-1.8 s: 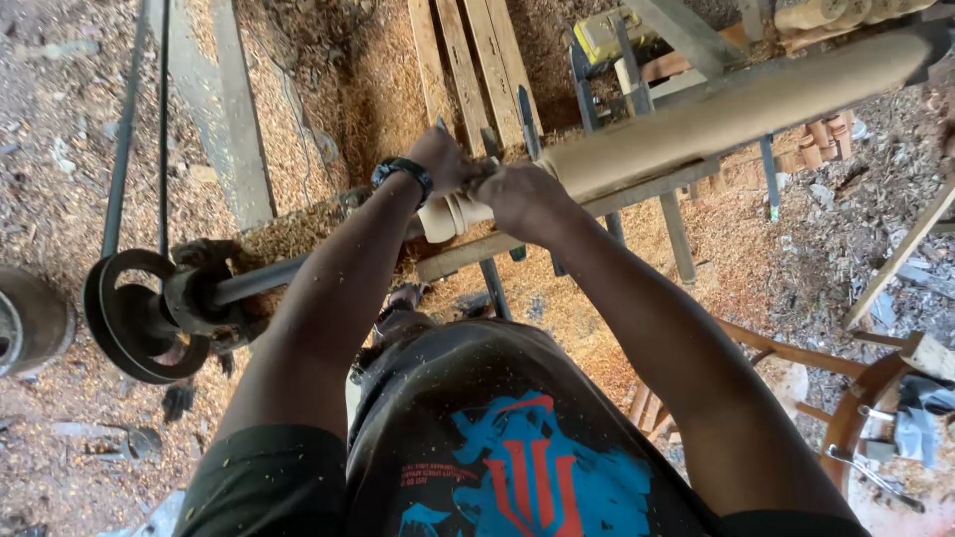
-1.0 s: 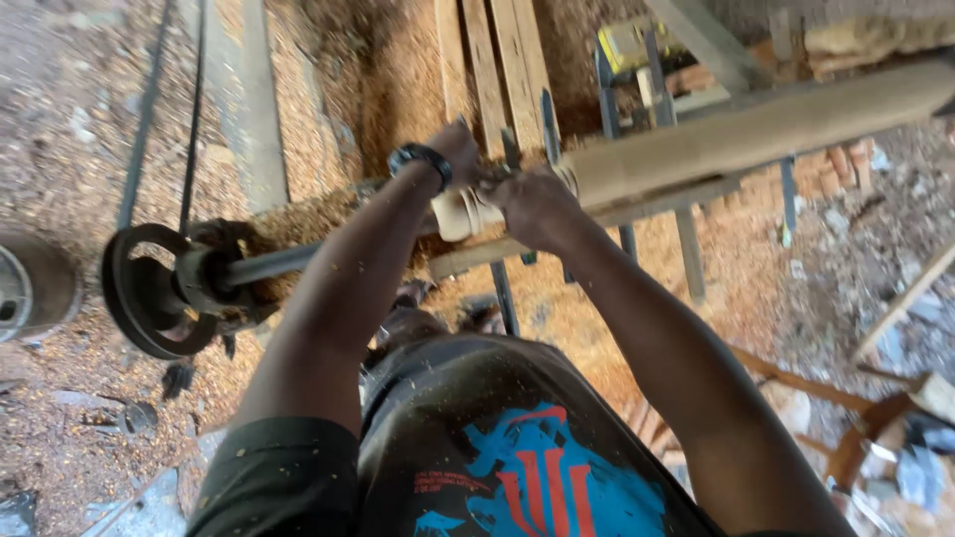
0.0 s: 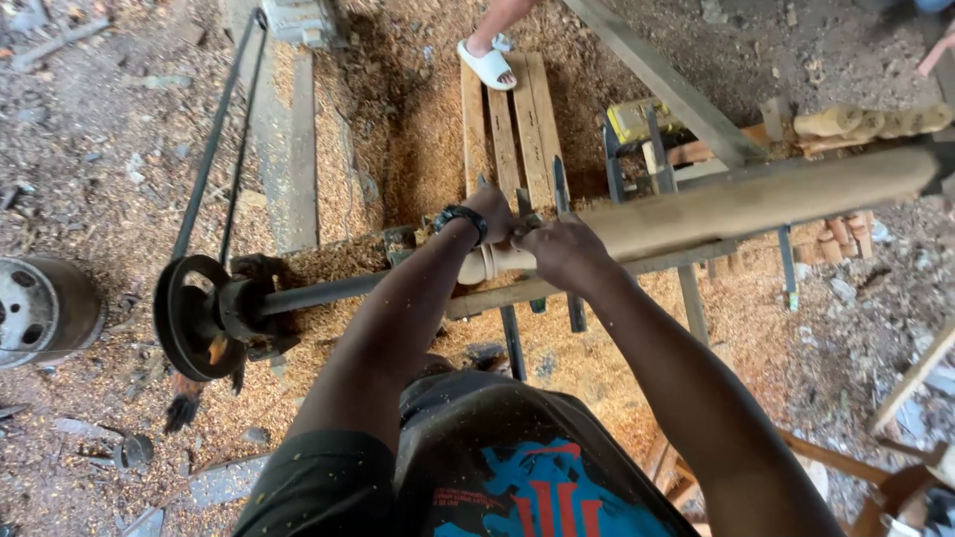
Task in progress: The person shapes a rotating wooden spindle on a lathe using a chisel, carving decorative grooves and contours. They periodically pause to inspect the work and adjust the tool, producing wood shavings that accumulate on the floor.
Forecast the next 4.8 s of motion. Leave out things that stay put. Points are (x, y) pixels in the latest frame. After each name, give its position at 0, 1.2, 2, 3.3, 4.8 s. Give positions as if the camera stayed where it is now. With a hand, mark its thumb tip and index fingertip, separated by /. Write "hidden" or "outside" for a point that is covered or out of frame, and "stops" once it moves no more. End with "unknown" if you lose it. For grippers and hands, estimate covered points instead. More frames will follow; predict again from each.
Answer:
left hand: (475, 225)/(480, 211) (532, 224)/(508, 208) (498, 227)/(483, 209) (508, 225)/(483, 224) (485, 228)/(472, 221)
right hand: (542, 259)/(529, 255) (555, 246)/(533, 245) (525, 255)/(503, 252) (514, 258)/(505, 260) (526, 251)/(513, 259)

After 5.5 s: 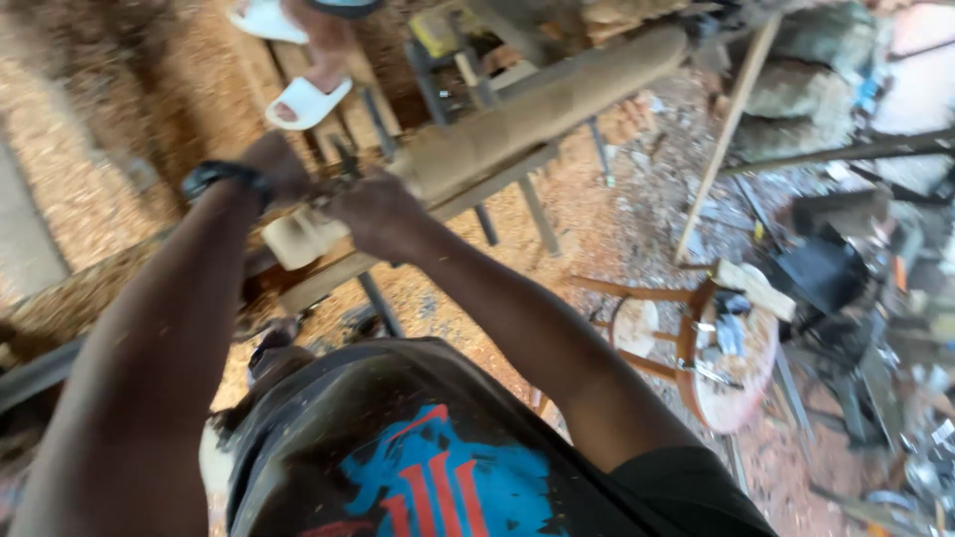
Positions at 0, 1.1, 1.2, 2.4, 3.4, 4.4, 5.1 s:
folded piece of sandpaper: (328, 191) (342, 191) (343, 191) (373, 192) (364, 171) (350, 173) (366, 165)
left hand: (311, 203)/(291, 204) (349, 192)/(308, 189) (355, 192)/(319, 190) (336, 191)/(345, 190) (326, 177)/(361, 171) (322, 185)/(330, 182) (327, 171)/(356, 167)
right hand: (346, 218)/(335, 222) (369, 221)/(340, 221) (370, 216)/(334, 216) (390, 202)/(383, 188) (393, 187)/(406, 207) (408, 178)/(394, 188) (400, 182)/(379, 185)

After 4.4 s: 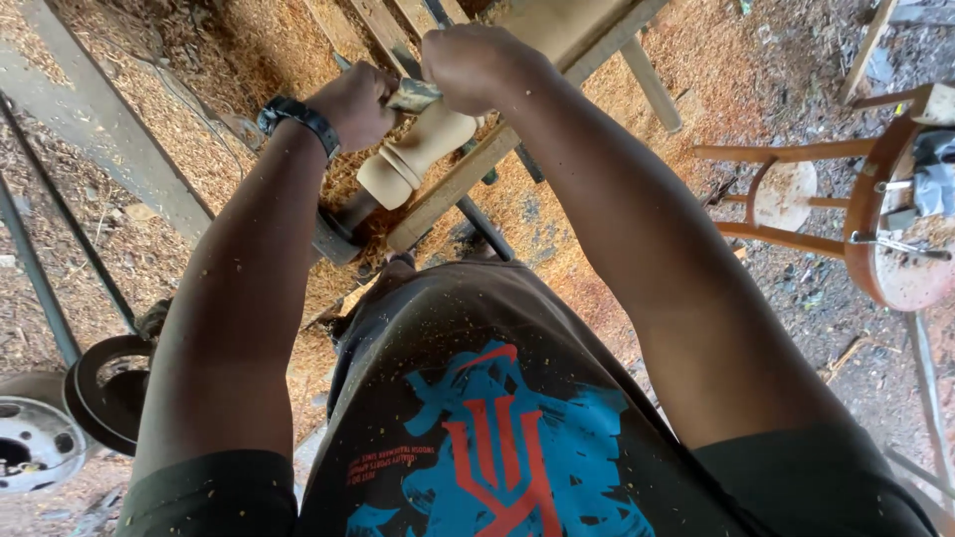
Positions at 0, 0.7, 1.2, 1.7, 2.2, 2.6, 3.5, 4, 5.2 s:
folded piece of sandpaper: (413, 95) (427, 81) (428, 75) (419, 76) (410, 88) (412, 93) (413, 88) (420, 80) (637, 75)
left hand: (390, 115)/(398, 108) (390, 99)/(419, 85) (396, 94)/(427, 82) (378, 99)/(389, 100) (399, 111)/(411, 105) (389, 112)/(403, 114) (393, 103)/(392, 113) (391, 88)/(417, 83) (420, 29)/(395, 97)
right hand: (476, 85)/(462, 102) (468, 92)/(446, 101) (484, 97)/(476, 109) (469, 89)/(452, 104) (472, 83)/(455, 98) (460, 81)/(431, 86) (464, 86)/(442, 104) (475, 92)/(465, 100) (624, 123)/(617, 136)

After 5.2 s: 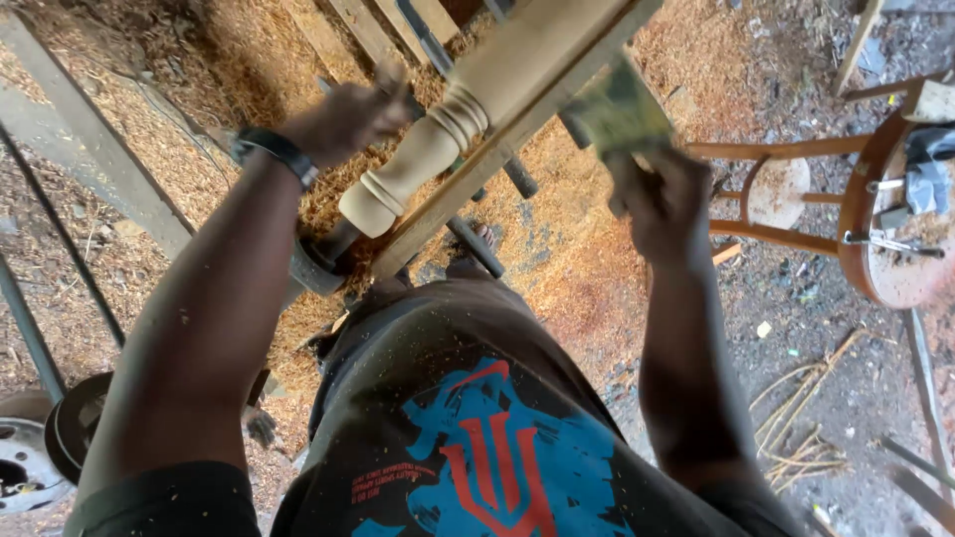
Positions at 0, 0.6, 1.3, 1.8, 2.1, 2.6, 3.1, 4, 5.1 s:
folded piece of sandpaper: (621, 110) (620, 241) (591, 212) (469, 209) (441, 168) (436, 143) (432, 138) (475, 128) (477, 125)
left hand: (398, 69)/(377, 132) (451, 86)/(405, 138) (432, 78)/(389, 140) (439, 264)/(453, 177) (427, 160)/(432, 148) (419, 134)/(432, 126) (401, 119)/(425, 116) (440, 123)/(465, 115) (453, 117)/(468, 111)
right hand: (608, 158)/(602, 170) (623, 270)/(618, 277) (599, 239)/(590, 236) (496, 207)/(472, 190) (457, 172)/(444, 147) (462, 154)/(442, 127) (452, 150)/(440, 132) (493, 143)/(485, 126) (499, 151)/(487, 107)

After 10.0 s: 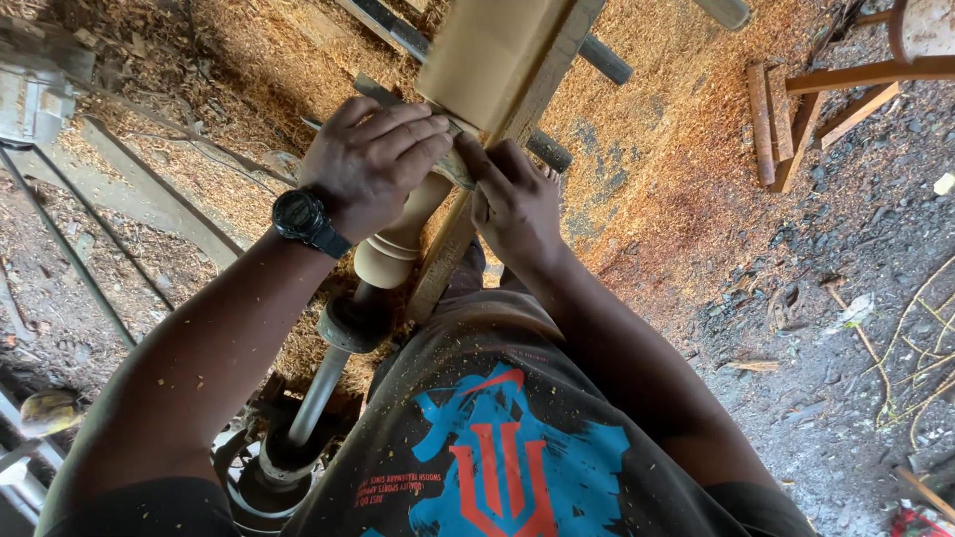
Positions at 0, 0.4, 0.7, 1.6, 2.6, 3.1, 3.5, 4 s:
folded piece of sandpaper: (454, 158) (450, 169) (459, 180) (446, 148) (463, 123) (438, 131) (314, 337) (484, 327)
left hand: (419, 145)/(451, 134) (428, 166)/(440, 152) (429, 180)/(441, 169) (419, 141)/(432, 132) (411, 106)/(444, 104) (394, 129)/(424, 125) (331, 324)/(252, 351) (494, 318)/(481, 285)
right hand: (490, 168)/(460, 136) (487, 177)/(454, 151) (487, 186)/(455, 161) (476, 167)/(449, 139) (477, 137)/(477, 131) (465, 161)/(467, 156) (512, 194)/(510, 175) (527, 146)/(533, 135)

